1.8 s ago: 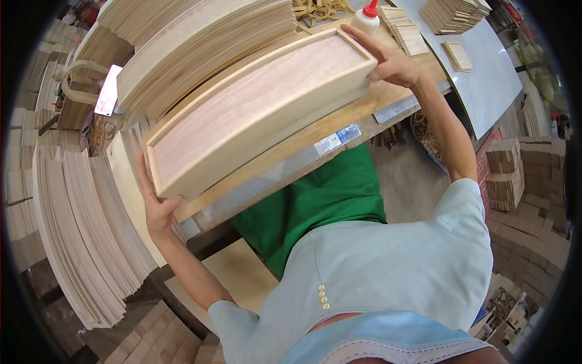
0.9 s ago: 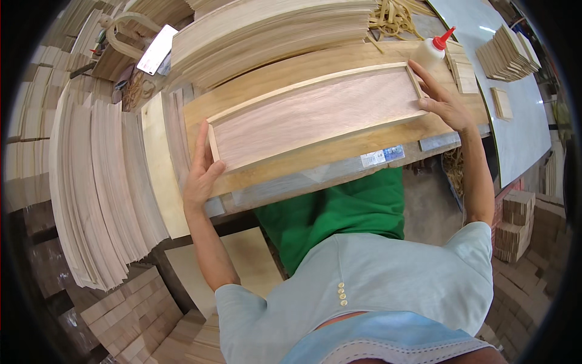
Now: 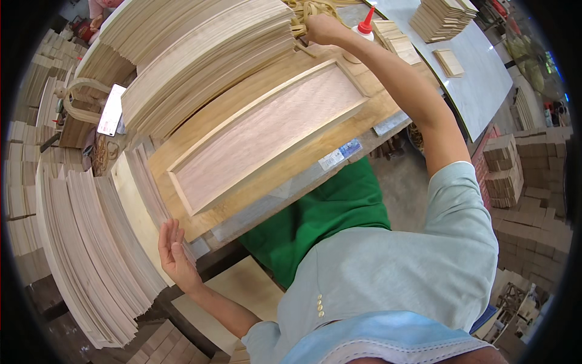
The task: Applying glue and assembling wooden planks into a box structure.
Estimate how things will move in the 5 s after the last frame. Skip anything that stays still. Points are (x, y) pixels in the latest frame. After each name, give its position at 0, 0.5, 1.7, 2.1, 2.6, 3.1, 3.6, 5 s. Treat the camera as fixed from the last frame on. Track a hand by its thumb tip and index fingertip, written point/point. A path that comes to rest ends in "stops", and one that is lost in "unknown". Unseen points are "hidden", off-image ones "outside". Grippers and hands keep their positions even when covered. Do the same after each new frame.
long wooden box: (266, 135) (266, 135) (266, 135) (266, 135) (266, 135) (268, 134) (267, 131) (283, 152)
tan rubber band: hidden hidden outside (270, 46) (271, 157) (263, 134) (274, 152) (280, 144)
left hand: (173, 240)/(165, 222) (184, 251)/(175, 237) (229, 202)/(223, 181) (235, 135)/(199, 98) (178, 220)/(167, 198) (178, 186)/(171, 165) (161, 164)/(170, 162) (166, 225)/(167, 199)
right hand: (313, 37)/(312, 34) (301, 23)/(304, 22) outside (276, 20)/(259, 15) (373, 81)/(362, 71) (358, 64)/(344, 54) (349, 51)/(342, 55) (377, 81)/(358, 92)

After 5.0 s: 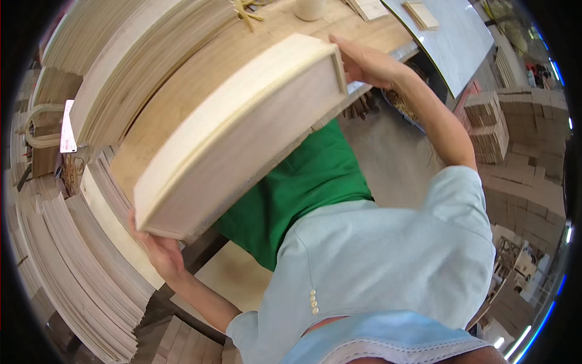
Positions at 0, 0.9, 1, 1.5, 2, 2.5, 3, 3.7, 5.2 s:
long wooden box: (235, 132) (227, 114) (226, 115) (221, 118) (221, 118) (221, 118) (221, 118) (222, 120) (226, 125)
tan rubber band: hidden hidden hidden hidden outside (194, 89) (220, 127) (232, 139) hidden
left hand: (134, 234)/(132, 206) (184, 213)/(136, 176) (187, 217)/(134, 180) (148, 237)/(123, 225) (158, 233)/(138, 218) (188, 104)/(146, 62) (142, 224)/(127, 206) (129, 182)/(134, 175) (127, 188)/(134, 185)
right hand: (332, 36)/(313, 52) (326, 74)/(295, 14) (322, 44)/outside outside outside (195, 67)/(190, 77) (330, 22)/(314, 8) (297, 12)/(287, 17) (284, 23)/(288, 33)

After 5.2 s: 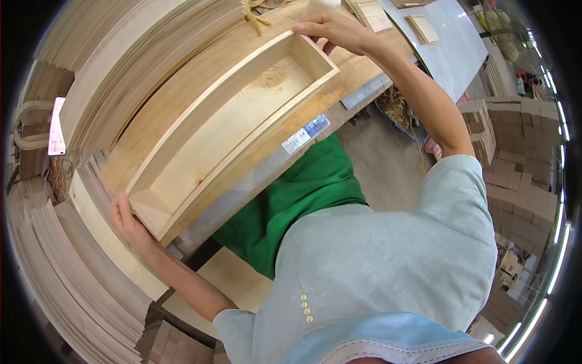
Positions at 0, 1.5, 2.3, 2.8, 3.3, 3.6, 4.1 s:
long wooden box: (227, 132) (225, 134) (220, 129) (233, 131) (244, 111) (223, 122) (222, 113)
left hand: (120, 196)/(127, 193) (160, 230)/(133, 194) (336, 80)/(310, 75) (186, 215)/(142, 159) (216, 182)/(176, 139) (331, 85)/(310, 82) (322, 79)/(308, 74)
right hand: (293, 29)/(293, 39) (309, 19)/(302, 28) (286, 26)/(284, 37) (301, 87)/(259, 48) (280, 45)/(272, 15) (268, 26)/(261, 35) (265, 22)/(262, 29)

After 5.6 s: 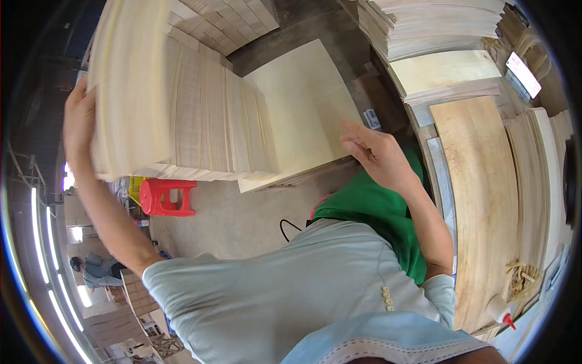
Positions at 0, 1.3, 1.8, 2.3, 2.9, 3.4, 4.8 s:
light brown wooden plank: (547, 187) (547, 187) (549, 185) (543, 181) (486, 185) (436, 199) (436, 199)
left hand: (102, 84)/(106, 73) outside (535, 119)/(530, 99) (537, 119)/(534, 97) (475, 131)/(478, 110) (435, 158)/(450, 134) (446, 190)/(485, 180)
right hand: (346, 147)/(344, 124) (445, 172)/(446, 158) (544, 257)/(543, 260) (542, 269)/(543, 269) (494, 267)/(504, 272) (448, 280)/(470, 282) (494, 298)/(496, 310)

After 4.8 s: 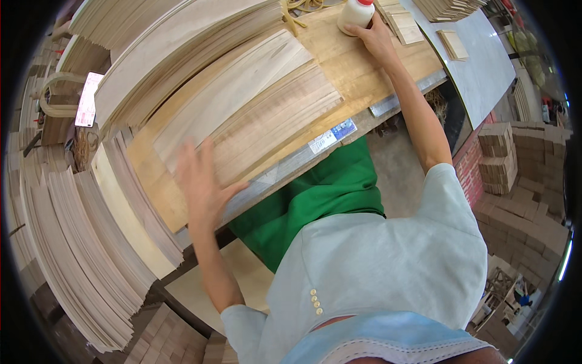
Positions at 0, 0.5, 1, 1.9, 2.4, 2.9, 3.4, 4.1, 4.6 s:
pale whitish wooden plank: (229, 93) (249, 85) (238, 95) (227, 104) stops
white glue bottle with red nozzle: (356, 15) (372, 59) (358, 71) (343, 84) (216, 146) (156, 114) (139, 123) (146, 109) (210, 55)
left hand: (240, 182)/(206, 139) (272, 98)/(245, 62) (233, 120)/(196, 98) (225, 189)/(177, 170) (250, 124)/(242, 101) (240, 180)/(207, 142) unknown
right hand: (346, 25)/(359, 11) (359, 71)/(365, 48) (357, 78)/(357, 56) (349, 87)/(349, 59) (279, 129)/(267, 79) (195, 90)/(192, 66) (153, 117)/(155, 93) (162, 105)/(162, 78) (229, 56)/(227, 34)

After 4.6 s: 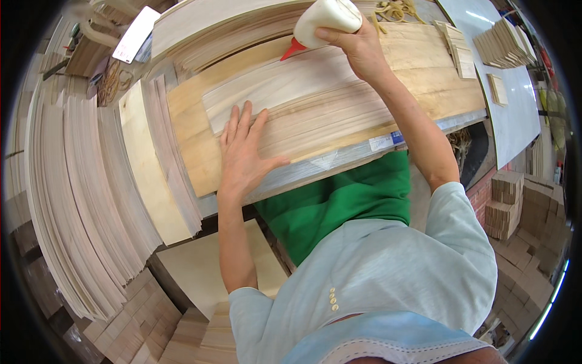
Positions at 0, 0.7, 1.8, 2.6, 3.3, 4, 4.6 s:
white glue bottle with red nozzle: (326, 21) (413, 21) (239, 89) (363, 60) (440, 51) (275, 78) (454, 64)
right hand: (321, 32)/(322, 11) (410, 27)/(413, 8) (233, 107)/(234, 73) (358, 73)/(357, 44) (439, 62)/(439, 43) (271, 97)/(271, 59) (457, 68)/(454, 54)

